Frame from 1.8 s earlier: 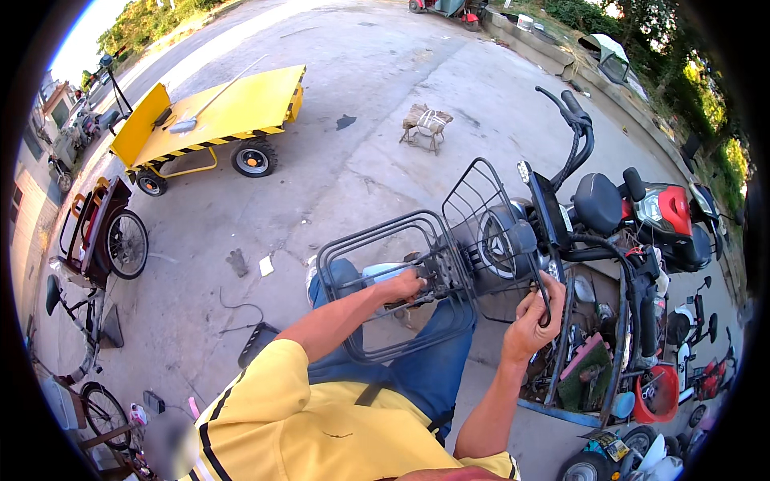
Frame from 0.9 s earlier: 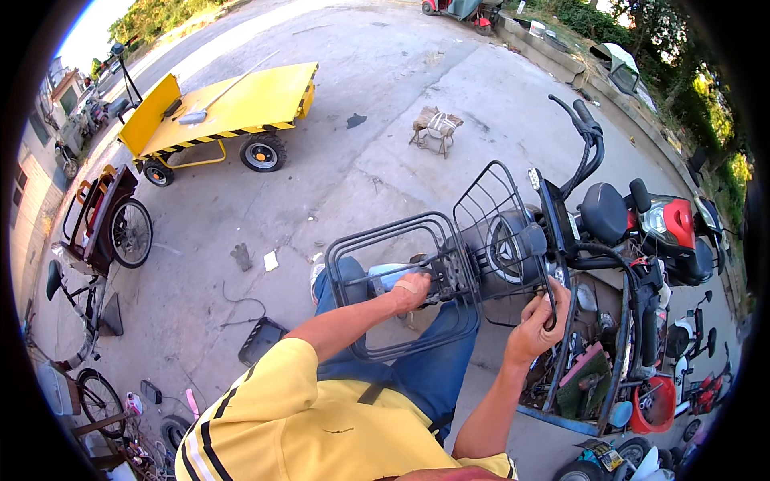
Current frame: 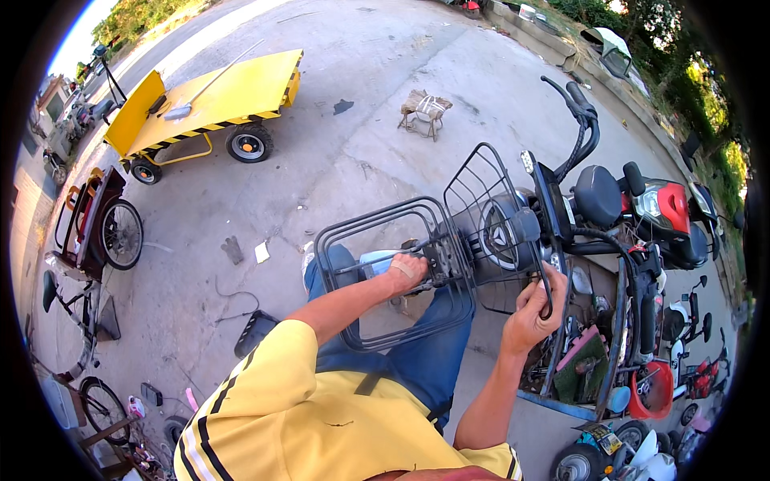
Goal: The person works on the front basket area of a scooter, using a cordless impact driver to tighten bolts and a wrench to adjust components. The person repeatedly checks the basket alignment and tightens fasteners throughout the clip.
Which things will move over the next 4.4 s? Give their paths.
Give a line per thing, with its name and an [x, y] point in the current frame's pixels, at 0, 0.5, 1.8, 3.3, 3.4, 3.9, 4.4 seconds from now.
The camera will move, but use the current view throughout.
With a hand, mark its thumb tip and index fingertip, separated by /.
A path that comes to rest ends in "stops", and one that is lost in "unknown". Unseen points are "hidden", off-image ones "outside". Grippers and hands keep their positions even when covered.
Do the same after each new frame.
black wire basket lid: [498, 225] [500, 230] [514, 233] [511, 238] [509, 238] [495, 222] [508, 235]
left hand: [423, 270]/[417, 268] [425, 270]/[420, 267] [427, 273]/[429, 270] [445, 254]/[441, 267] [443, 257]/[440, 266] [429, 252]/[427, 258] [423, 252]/[421, 248]
right hand: [544, 281]/[542, 263] [552, 280]/[550, 263] [564, 276]/[562, 259] [562, 283]/[562, 266] [560, 284]/[559, 266] [533, 278]/[532, 265] [524, 279]/[533, 268]

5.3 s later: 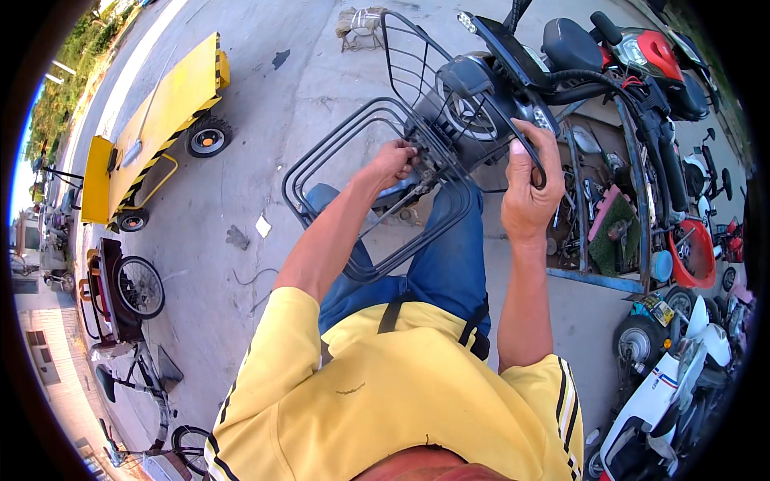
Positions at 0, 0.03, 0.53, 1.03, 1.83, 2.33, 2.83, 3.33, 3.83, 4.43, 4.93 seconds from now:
black wire basket lid: [451, 96] [454, 95] [466, 101] [480, 100] [439, 99] [399, 148] [386, 175] [372, 187] [381, 184] stops
cordless impact driver: [671, 187] [671, 187] [671, 187] [671, 187] [671, 187] [671, 187] [665, 183] hidden hidden [656, 315] [587, 326]
long metal socket: hidden hidden hidden hidden hidden [694, 218] [694, 218] hidden hidden [705, 254] [612, 240]
left hand: [412, 151]/[411, 146] [413, 150]/[412, 144] [422, 147]/[427, 155] [434, 145]/[435, 158] [423, 167]/[417, 178] [420, 198]/[406, 210] [365, 235]/[371, 249] [369, 280]/[363, 281] [366, 298]/[358, 297] [559, 289]/[559, 278] [631, 268]/[624, 275]
right hand: [518, 146]/[518, 128] [519, 146]/[519, 128] [533, 145]/[528, 129] [540, 139]/[537, 120] [489, 169]/[510, 128] [661, 208]/[658, 198] [674, 183]/[658, 182] [678, 168]/[678, 170] [692, 207]/[698, 209] [667, 318]/[663, 302] [572, 311]/[576, 307]

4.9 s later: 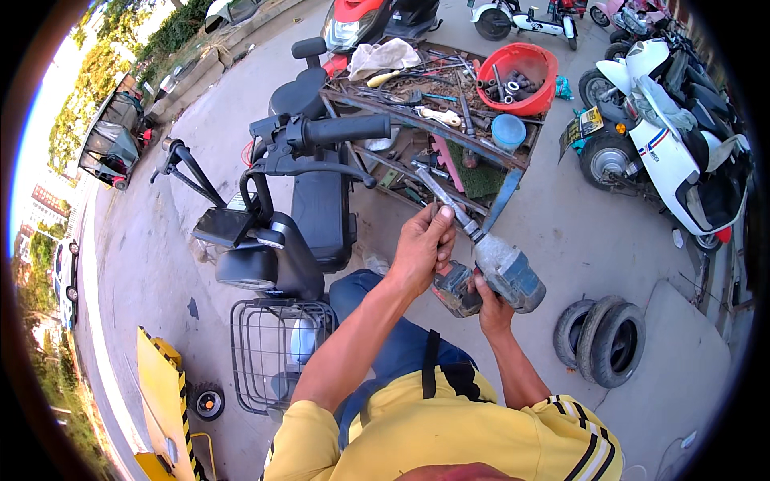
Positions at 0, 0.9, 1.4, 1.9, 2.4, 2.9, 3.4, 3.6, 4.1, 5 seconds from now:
black wire basket lid: [280, 358] [280, 358] [280, 358] [280, 358] [280, 358] [280, 358] [280, 358] [285, 363] [265, 350] [247, 230]
cordless impact driver: [493, 277] [502, 317] [502, 306] [474, 304] [436, 323] [325, 387] [248, 478] outside outside [291, 378]
long metal socket: [440, 195] [439, 156] hidden hidden hidden hidden hidden hidden hidden hidden
screwdriver bit with chrome adapter: hidden hidden [438, 193] [399, 252] [375, 285] [300, 274] [216, 420] [224, 438] [235, 447] [273, 344]
left hand: [448, 209]/[459, 216] [444, 157]/[448, 166] [441, 180]/[452, 180] [386, 244]/[394, 237] [357, 284]/[361, 280] [369, 414]/[306, 365] [261, 470]/[255, 451] [261, 476]/[259, 461] outside/[270, 475] [288, 356]/[296, 354]
right hand: [477, 279]/[478, 270] [483, 323]/[488, 318] [484, 313]/[491, 301] [452, 314]/[456, 296] [424, 328]/[425, 309] [386, 385]/[366, 340] [295, 404]/[271, 393] [335, 414]/[295, 405] [294, 399]/[275, 386] [241, 265]/[259, 253]

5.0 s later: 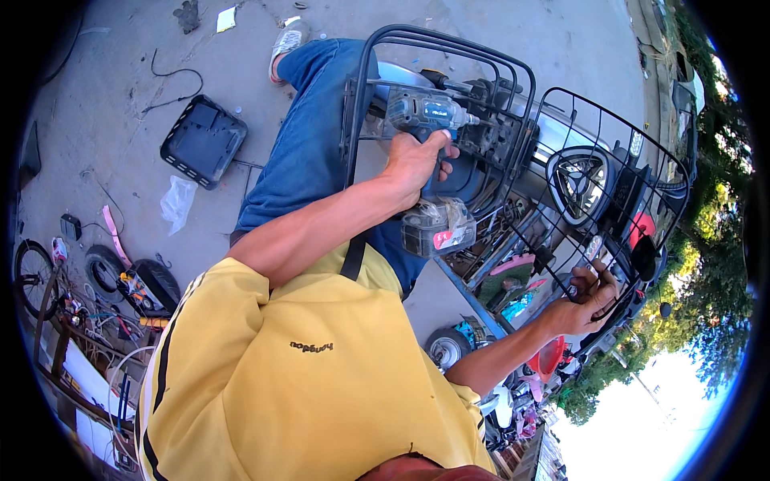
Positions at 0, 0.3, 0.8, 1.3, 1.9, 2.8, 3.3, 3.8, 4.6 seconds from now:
cordless impact driver: [428, 150] [430, 148] [439, 153] [454, 159] [451, 162] [455, 167] [445, 173] [447, 180] [445, 181]
left hand: [449, 134]/[450, 149] [451, 131]/[453, 146] [458, 137]/[460, 144] [476, 144]/[475, 152] [474, 152]/[472, 157] [478, 156]/[478, 161] [465, 161]/[465, 165] [465, 166]/[468, 174] [464, 164]/[467, 175]

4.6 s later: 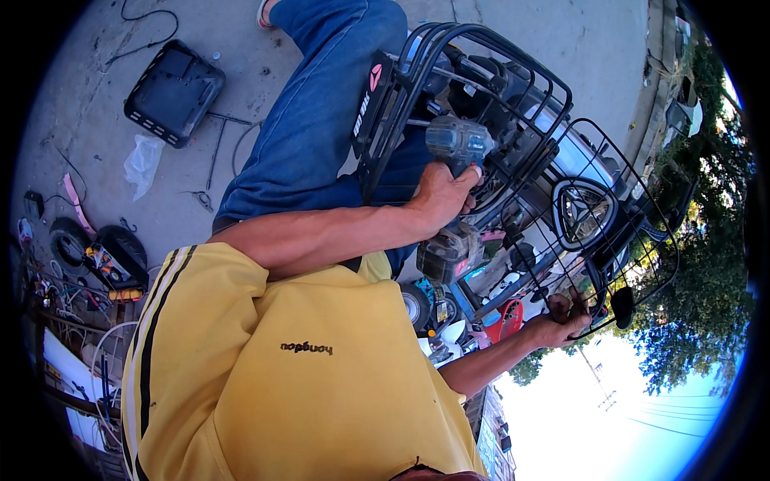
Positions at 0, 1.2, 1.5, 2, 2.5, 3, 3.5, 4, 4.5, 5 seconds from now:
black wire basket lid: [599, 228] [598, 217] [586, 224] [585, 222] [591, 222] [596, 223] [602, 225] [602, 224] [605, 228] [606, 233]
cordless impact driver: [455, 180] [467, 193] [457, 195] [454, 195] [456, 194] [457, 194] [452, 191] [446, 175] [447, 165] [446, 163]
screwdriver bit with chrome adapter: hidden [494, 147] hidden hidden hidden hidden hidden hidden hidden [479, 126]
left hand: [479, 168]/[477, 177] [486, 174]/[488, 180] [480, 190]/[480, 187] [477, 195]/[474, 198] [481, 191]/[479, 195] [484, 186]/[485, 187] [474, 187]/[475, 187] [470, 166]/[469, 166] [469, 152]/[468, 156] [464, 148]/[465, 153]
right hand: [591, 318]/[580, 295] [581, 307]/[582, 301] [580, 314]/[575, 314] [583, 318]/[578, 320] [579, 312]/[577, 310] [588, 324]/[580, 304] [590, 324]/[576, 302] [590, 323]/[576, 300] stops

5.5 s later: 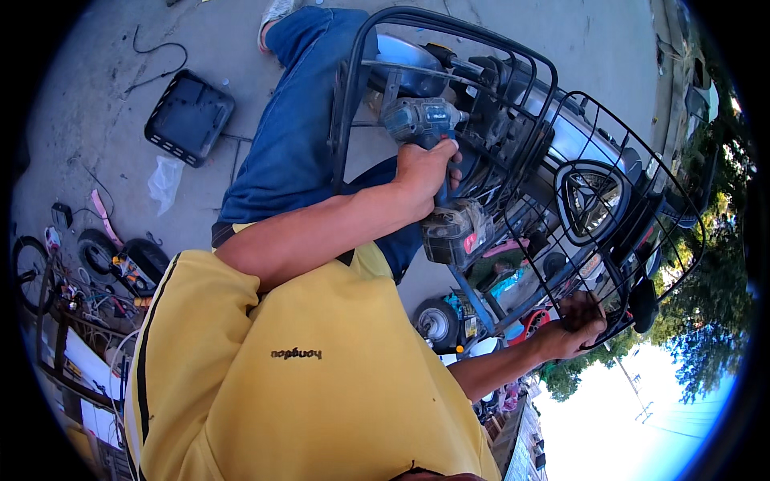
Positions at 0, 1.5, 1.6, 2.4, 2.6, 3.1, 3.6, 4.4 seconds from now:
black wire basket lid: [616, 220] [592, 211] [588, 226] [573, 163] [538, 150] [448, 125] stops
cordless impact driver: [433, 159] [421, 233] [429, 263] [498, 382] [505, 366] [481, 390] [485, 365] [508, 365]
screwdriver bit with chrome adapter: hidden [537, 181] [546, 222] [572, 362] [573, 387] [548, 394] [548, 366] hidden
left hand: [456, 145]/[454, 150] [448, 247]/[462, 224] [452, 263]/[467, 233] [483, 427]/[570, 335] [488, 406]/[558, 323] [477, 394]/[521, 380] [471, 352]/[520, 323] [443, 320]/[484, 312]
right hand: [605, 327]/[593, 297] [583, 310]/[598, 299] [576, 307]/[595, 300] [527, 317]/[603, 318] [517, 342]/[589, 325] [483, 426]/[548, 356] [440, 405]/[534, 369] [520, 366]/[524, 372]

